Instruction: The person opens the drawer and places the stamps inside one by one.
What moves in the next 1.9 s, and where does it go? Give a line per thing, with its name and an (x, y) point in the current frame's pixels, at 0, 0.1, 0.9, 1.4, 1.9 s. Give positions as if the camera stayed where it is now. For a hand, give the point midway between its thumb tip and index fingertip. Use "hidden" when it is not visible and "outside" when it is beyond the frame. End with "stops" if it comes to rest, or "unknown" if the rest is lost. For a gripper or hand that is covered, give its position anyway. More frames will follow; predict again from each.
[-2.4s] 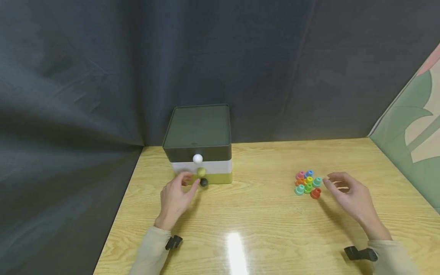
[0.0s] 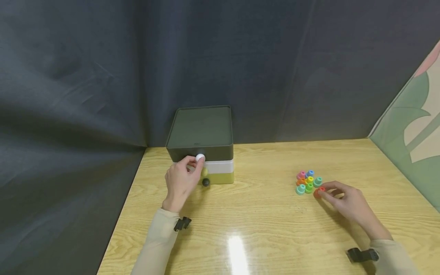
dark green drawer with white knob: (201, 154) (201, 154) (200, 157) (200, 160) (200, 163)
red stamp: (319, 192) (319, 192) (317, 185) (313, 176) (307, 167)
left hand: (206, 162) (206, 162) (206, 169) (205, 174) (205, 179)
right hand: (325, 191) (325, 191) (323, 183) (319, 176) (313, 167)

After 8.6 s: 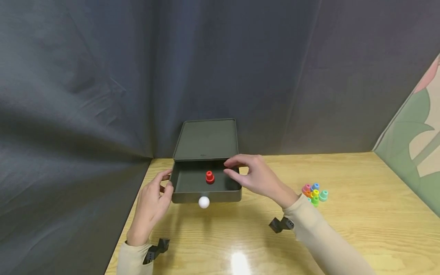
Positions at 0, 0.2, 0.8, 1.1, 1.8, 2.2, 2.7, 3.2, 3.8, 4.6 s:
right hand: (230, 171) (239, 169) (274, 170) (285, 178) (304, 188) (307, 191) (312, 197) (311, 199) (311, 201) (308, 193)

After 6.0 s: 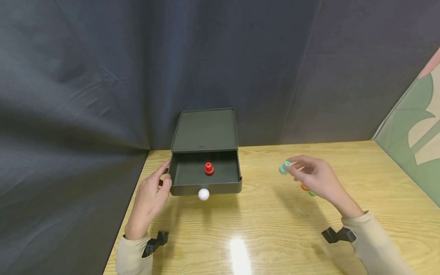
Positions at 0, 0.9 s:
teal stamp: (285, 168) (268, 156)
right hand: (290, 167) (274, 155)

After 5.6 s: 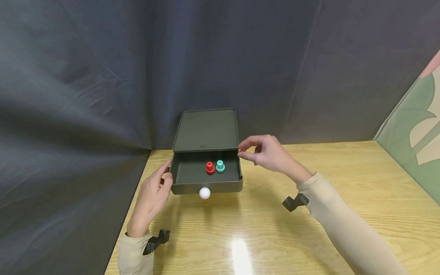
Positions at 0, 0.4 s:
right hand: (244, 154) (253, 153)

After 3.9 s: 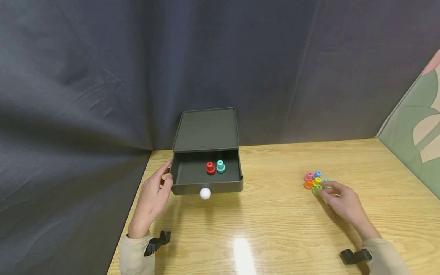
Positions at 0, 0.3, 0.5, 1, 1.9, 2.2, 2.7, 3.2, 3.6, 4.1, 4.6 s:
lime green stamp: (317, 190) (318, 189) (317, 189) (314, 185) (308, 179) (306, 178) (300, 172) (296, 168) (287, 165) (277, 163) (260, 160)
right hand: (323, 188) (325, 186) (324, 186) (321, 183) (316, 176) (313, 175) (308, 169) (303, 167) (294, 164) (283, 161) (267, 159)

